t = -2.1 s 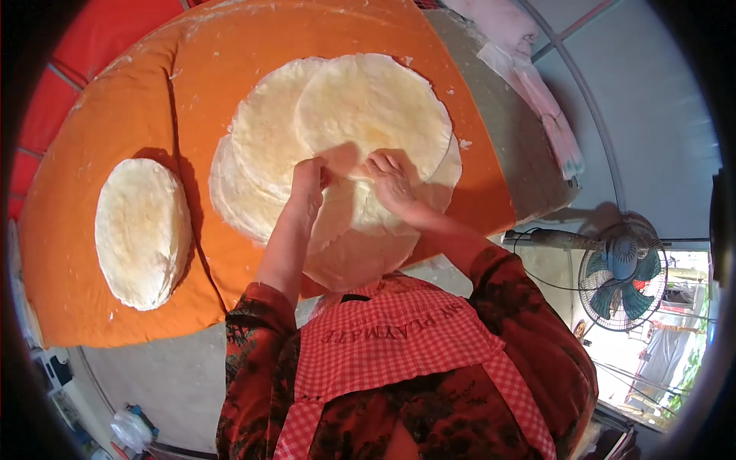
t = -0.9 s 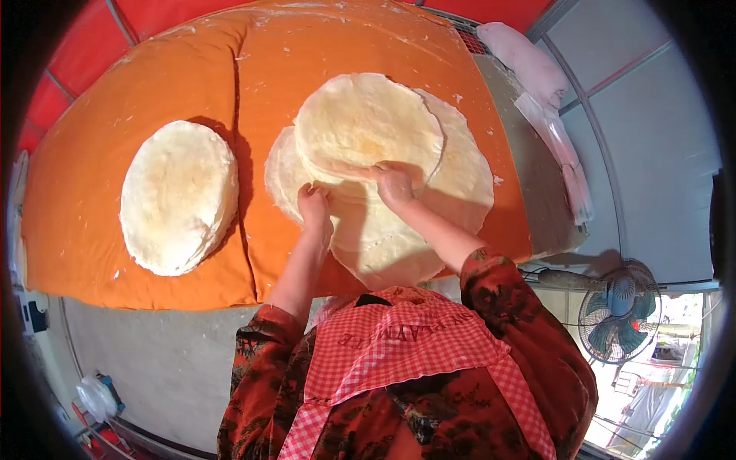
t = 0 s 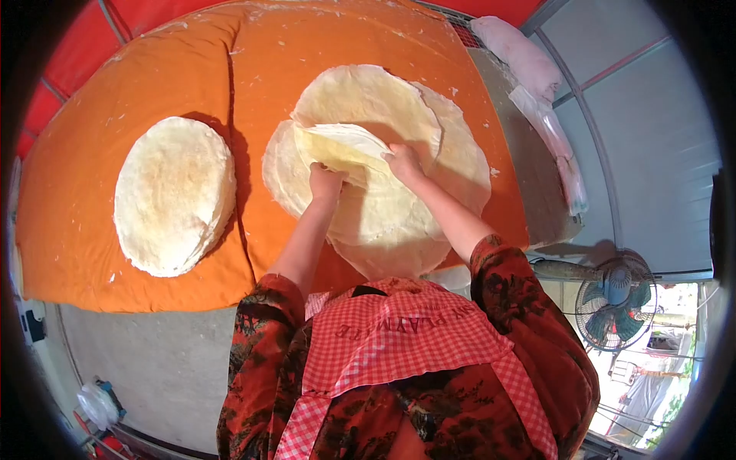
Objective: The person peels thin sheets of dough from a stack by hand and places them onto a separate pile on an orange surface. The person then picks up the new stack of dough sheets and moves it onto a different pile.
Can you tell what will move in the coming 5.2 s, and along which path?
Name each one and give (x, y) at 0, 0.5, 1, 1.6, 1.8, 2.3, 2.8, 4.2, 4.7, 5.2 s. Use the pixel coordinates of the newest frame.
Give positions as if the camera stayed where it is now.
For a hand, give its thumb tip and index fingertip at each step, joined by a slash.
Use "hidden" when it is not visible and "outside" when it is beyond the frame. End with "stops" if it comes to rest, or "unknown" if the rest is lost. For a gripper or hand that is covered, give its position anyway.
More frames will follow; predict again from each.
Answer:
left hand: (340, 171)/(331, 166) (344, 174)/(341, 171) (346, 169)/(343, 171) (341, 169)/(342, 172) (346, 166)/(346, 165) (324, 173)/(315, 164) (336, 163)/(337, 165) (317, 178)/(299, 167) (314, 176)/(309, 177) (316, 193)/(311, 192)
right hand: (383, 154)/(388, 153) (375, 175)/(368, 159) (381, 132)/(380, 134) (364, 180)/(363, 165) (374, 157)/(371, 146) (382, 154)/(377, 152) (371, 163)/(368, 161) (371, 166)/(364, 165) (371, 184)/(364, 169) (372, 188)/(366, 166)

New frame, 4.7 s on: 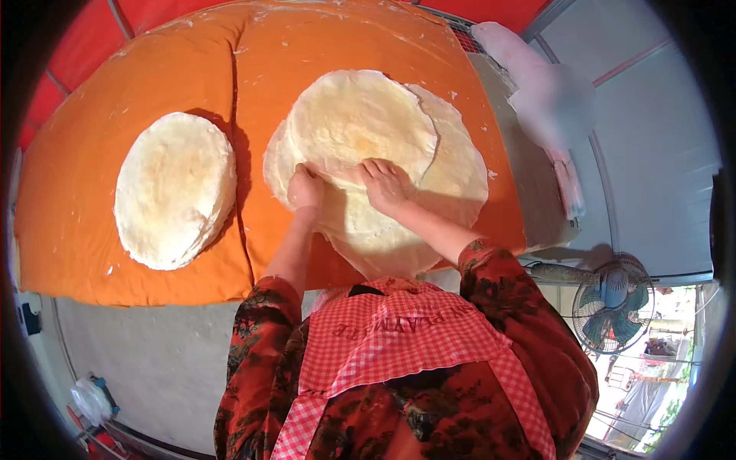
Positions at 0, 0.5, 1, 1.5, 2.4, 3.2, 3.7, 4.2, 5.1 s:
stack of thin round dough sheets: (362, 128) (363, 128) (380, 96) (359, 150) (365, 143) (361, 148) (360, 150) (358, 148) (362, 110)
left hand: (314, 173)/(309, 175) (315, 191)/(311, 189) (335, 198)/(336, 193) (348, 216)/(345, 198) (349, 220)/(341, 208) (349, 214)/(345, 202) (338, 207)/(346, 200) (341, 209)/(342, 206) (314, 197)/(319, 188)
right hand: (370, 183)/(363, 167) (371, 187)/(365, 165) (403, 127)/(383, 119) (368, 224)/(364, 194) (384, 189)/(370, 177) (378, 199)/(368, 186) (364, 210)/(361, 189) (387, 174)/(373, 164) (393, 72)/(379, 61)

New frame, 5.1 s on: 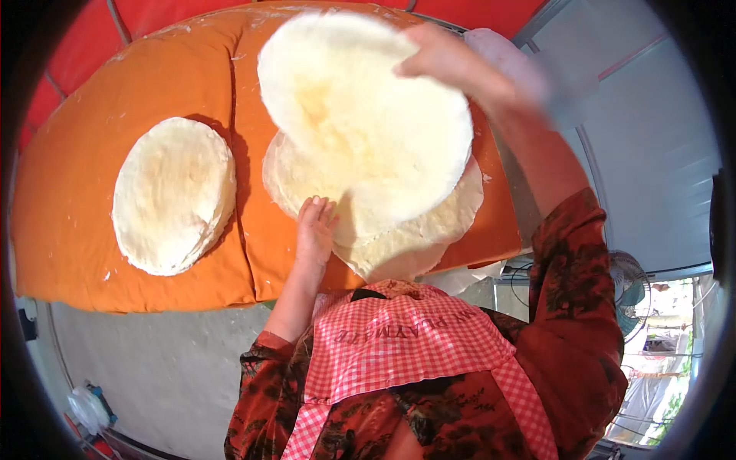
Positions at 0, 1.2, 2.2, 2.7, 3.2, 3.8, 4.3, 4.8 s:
stack of thin round dough sheets: (366, 115) (366, 172) (382, 172) (377, 171) stops
left hand: (315, 201)/(319, 193) (341, 213)/(350, 211) (335, 201)/(340, 204) (318, 202)/(333, 201) stops
right hand: (396, 78)/(382, 68) (425, 194)/(423, 190) (442, 170)/(444, 163) (345, 219)/(347, 202) (336, 213)/(332, 208) (333, 213)/(330, 207) (339, 213)/(334, 209) (333, 212)/(328, 206)

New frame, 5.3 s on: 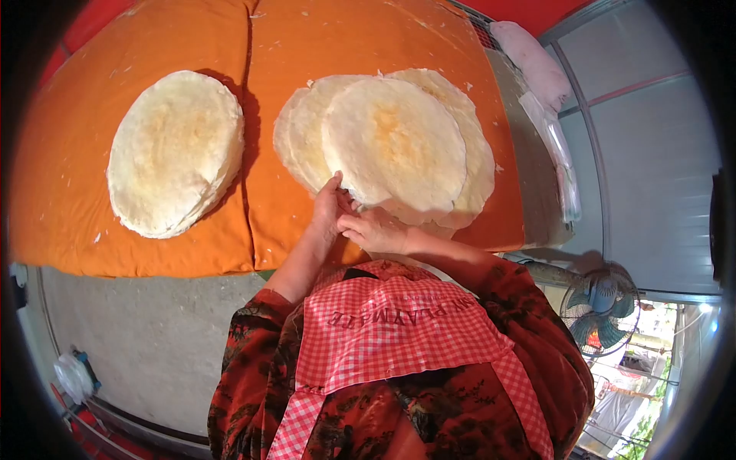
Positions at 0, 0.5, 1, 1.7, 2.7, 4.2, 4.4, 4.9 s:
stack of thin round dough sheets: (393, 144) (394, 145) (393, 145) (393, 144) (396, 140) (407, 154) (403, 151) (404, 159)
left hand: (339, 174)/(351, 179) (330, 172)/(348, 175) (342, 179)/(352, 176) (346, 178)/(353, 175) (354, 181)/(349, 185) (346, 168)/(351, 171) (342, 156)/(349, 157) (361, 159)/(369, 157)
right hand: (351, 235)/(350, 232) (370, 200)/(373, 172) (378, 207)/(376, 177) (388, 196)/(381, 173) (433, 117)/(417, 109) (460, 190)/(455, 190) (452, 193)/(450, 191) (451, 191)/(447, 184)

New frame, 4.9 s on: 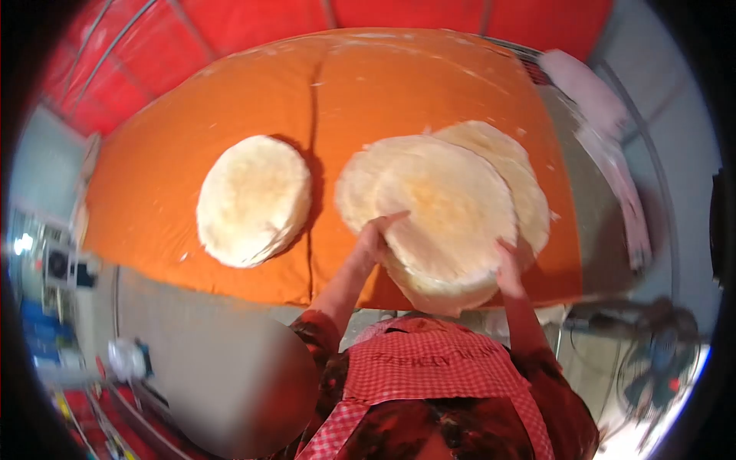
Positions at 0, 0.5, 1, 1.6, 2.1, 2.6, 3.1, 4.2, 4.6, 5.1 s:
stack of thin round dough sheets: (445, 215) (454, 212) (221, 156) (241, 201) (244, 201) (237, 200) (254, 198) stops
thin round dough sheets: hidden hidden hidden hidden hidden (363, 180) (363, 180) (413, 199) (418, 196) (406, 197)
left hand: (397, 217)/(409, 214) (393, 219)/(401, 215) (167, 208)/(172, 191) (218, 250)/(216, 246) (184, 239)/(192, 235) (192, 218)/(179, 212) (218, 186)/(208, 179) (358, 205)/(346, 198) (354, 201)/(345, 197) (367, 192)/(361, 181)
right hand: (495, 244)/(494, 237) (511, 226)/(520, 194) (291, 110)/(294, 86) (290, 177)/(290, 171) (297, 149)/(306, 152) (268, 174)/(279, 150) (262, 237)/(260, 207) (390, 256)/(401, 237) (394, 265)/(404, 238) (372, 240)/(395, 218)

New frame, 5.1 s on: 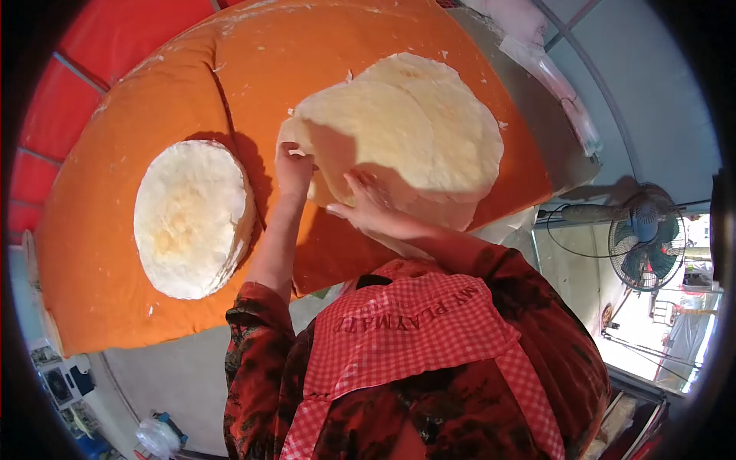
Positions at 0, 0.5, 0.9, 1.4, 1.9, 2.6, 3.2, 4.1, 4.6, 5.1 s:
thin round dough sheets: (354, 147) (379, 119) (397, 77) (348, 147) (357, 105) (343, 145) (355, 151) (430, 57) (456, 129) (465, 137)
left hand: (310, 157)/(299, 147) (330, 201)/(326, 187) (307, 201)/(290, 197) (310, 200)/(304, 198) (323, 204)/(321, 200) (320, 198)/(318, 196) (326, 207)/(326, 198) (412, 202)/(412, 199) (432, 192)/(431, 191) (436, 186)/(438, 185)
right hand: (336, 205)/(350, 173) (402, 89)/(399, 93) (361, 72)/(366, 79) (358, 192)/(348, 175) (355, 146)/(354, 147) (336, 210)/(341, 192) (353, 213)/(348, 204) (464, 113)/(465, 113) (469, 177)/(462, 175) (470, 192)/(466, 185)

